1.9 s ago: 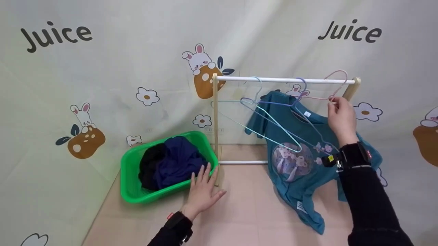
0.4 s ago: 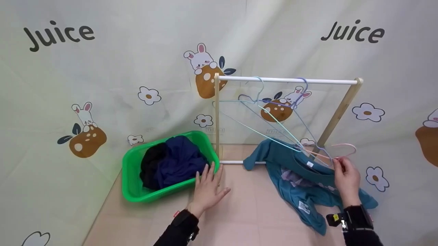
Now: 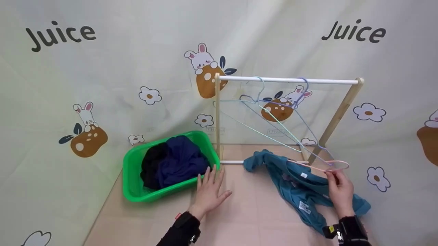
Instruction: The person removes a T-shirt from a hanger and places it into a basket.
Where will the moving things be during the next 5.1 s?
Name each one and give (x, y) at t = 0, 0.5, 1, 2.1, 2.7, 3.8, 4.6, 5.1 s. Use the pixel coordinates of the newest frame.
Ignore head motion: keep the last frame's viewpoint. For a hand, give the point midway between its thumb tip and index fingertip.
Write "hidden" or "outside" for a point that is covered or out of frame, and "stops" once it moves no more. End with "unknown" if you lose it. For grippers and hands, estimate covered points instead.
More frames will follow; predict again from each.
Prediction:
teal T-shirt: (301, 184) (290, 183) (271, 185) (266, 187) (263, 189) (254, 191) (258, 192) (259, 193)
pink hanger: (320, 169) (297, 179) (278, 185) (273, 182) (276, 177) (268, 163) (291, 137) (313, 128)
left hand: (225, 181) (232, 184) (237, 187) (227, 183) (210, 173) (227, 198) (224, 190) (222, 187)
right hand: (324, 174) (303, 183) (284, 187) (281, 184) (288, 178) (283, 167) (308, 142) (333, 136)

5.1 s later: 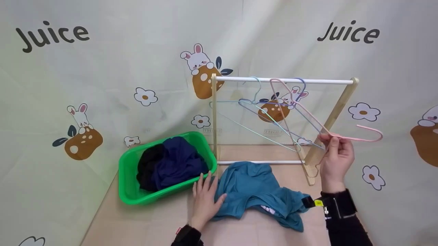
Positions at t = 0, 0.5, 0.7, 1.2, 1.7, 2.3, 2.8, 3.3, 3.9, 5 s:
pink hanger: (309, 128) (310, 124) (305, 124) (297, 115) (288, 109) (284, 110) (287, 118) stops
left hand: (219, 188) (218, 190) (218, 190) (219, 190) (225, 191) (229, 194) (232, 195) (229, 199) (226, 204) (220, 194)
right hand: (329, 136) (327, 132) (319, 128) (302, 109) (291, 99) (287, 100) (283, 106) (283, 117) (285, 132) (296, 167)

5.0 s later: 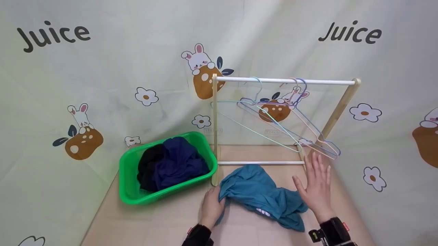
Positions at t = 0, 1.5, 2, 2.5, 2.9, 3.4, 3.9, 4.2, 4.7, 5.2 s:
teal T-shirt: (259, 195) (180, 153) (159, 146) (169, 167) (159, 168) (155, 167) stops
left hand: (220, 194) (152, 125) (128, 112) (161, 146) (175, 173) (169, 176) (166, 176) (166, 175) (174, 175) (203, 180)
right hand: (297, 168) (296, 184) (292, 187) (291, 189) (289, 189) (287, 189) (284, 189) (282, 188) unknown

